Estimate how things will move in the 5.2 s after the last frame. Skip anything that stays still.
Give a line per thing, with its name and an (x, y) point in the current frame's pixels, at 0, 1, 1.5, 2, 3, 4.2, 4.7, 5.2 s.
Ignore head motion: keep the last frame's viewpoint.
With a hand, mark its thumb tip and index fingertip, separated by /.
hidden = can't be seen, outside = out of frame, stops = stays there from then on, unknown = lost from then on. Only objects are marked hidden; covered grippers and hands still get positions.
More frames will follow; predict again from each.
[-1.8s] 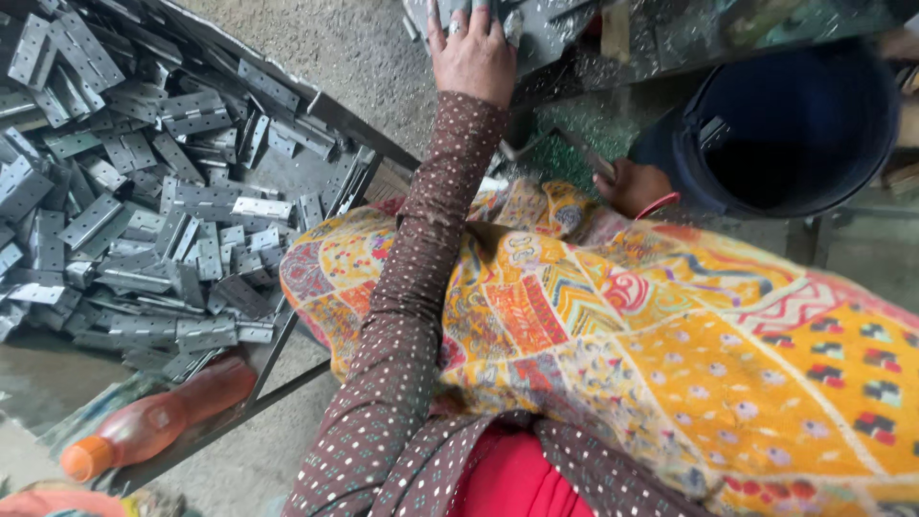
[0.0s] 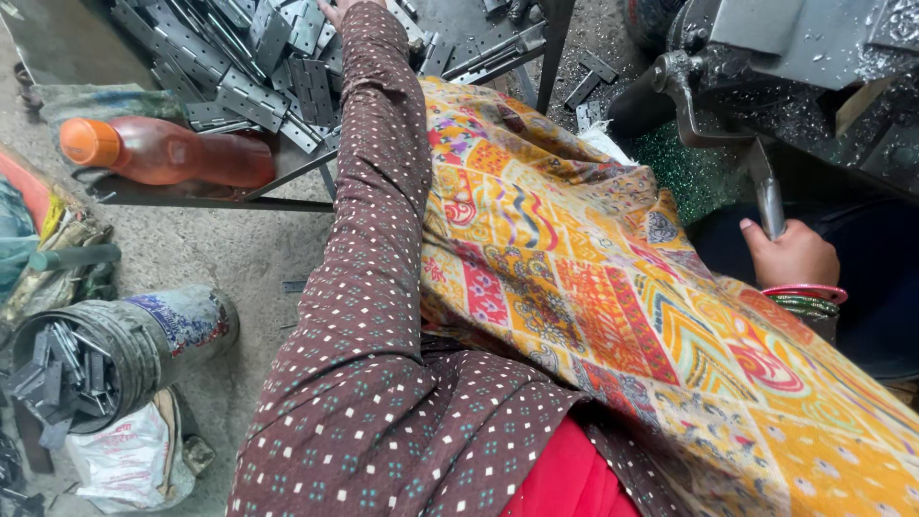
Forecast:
metal crank lever: (735, 144) (747, 169) (743, 175) (725, 187) (722, 186) (732, 183) (735, 172) (738, 170)
steel hinge: hidden outside (777, 19) (786, 12) (792, 2) outside outside (800, 57)
left hand: (428, 22)/outside (675, 13)/outside (748, 107)/(772, 60) (784, 74)/(793, 38) (795, 73)/(800, 37) (802, 5)/outside (798, 31)/(798, 15) (801, 69)/(807, 46)
right hand: (744, 222)/(769, 249) (742, 234)/(762, 246) (741, 236)/(763, 248) (720, 236)/(737, 244) (720, 235)/(736, 243) (725, 240)/(739, 248) (733, 239)/(748, 251) (738, 232)/(755, 246)

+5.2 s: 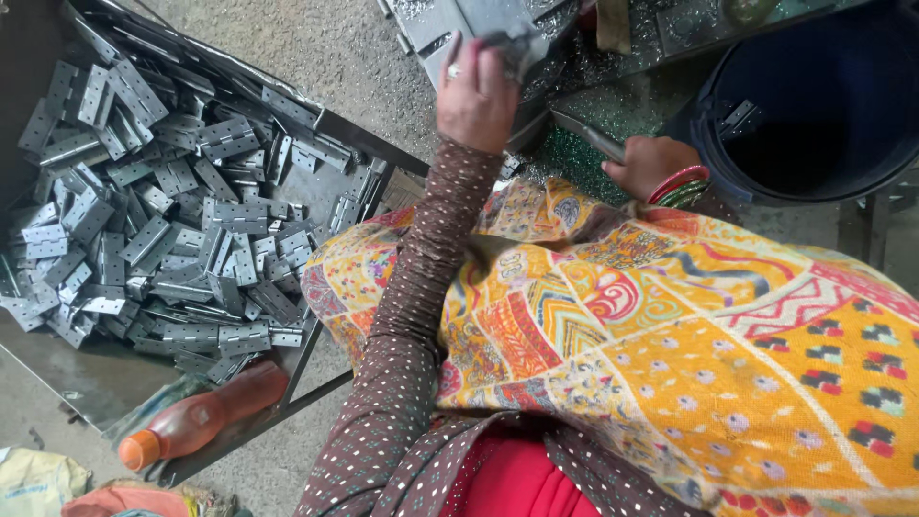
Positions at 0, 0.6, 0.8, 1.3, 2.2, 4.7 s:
metal crank lever: (569, 125) (570, 125) (574, 122) (582, 137) (581, 140) (569, 115)
steel hinge: (498, 50) (459, 32) (489, 33) (480, 21) (472, 27) hidden
left hand: (508, 55)/(494, 42) (470, 68)/(440, 41) (528, 83)/(505, 55) (523, 53)/(494, 19) (507, 41)/(491, 16) (306, 215)/(294, 211)

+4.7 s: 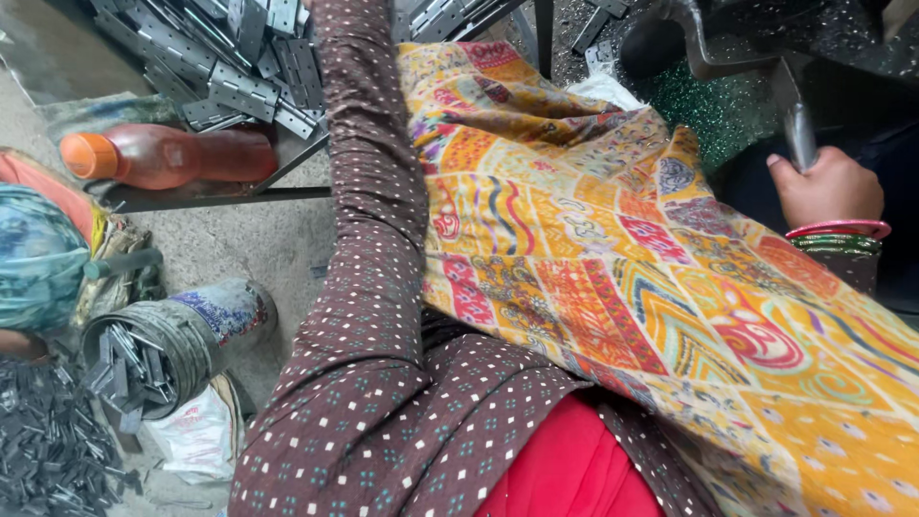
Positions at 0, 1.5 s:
metal crank lever: (768, 69) (761, 100)
left hand: (390, 5)/outside outside
right hand: (776, 163)/(807, 178) (757, 175)/(780, 189)

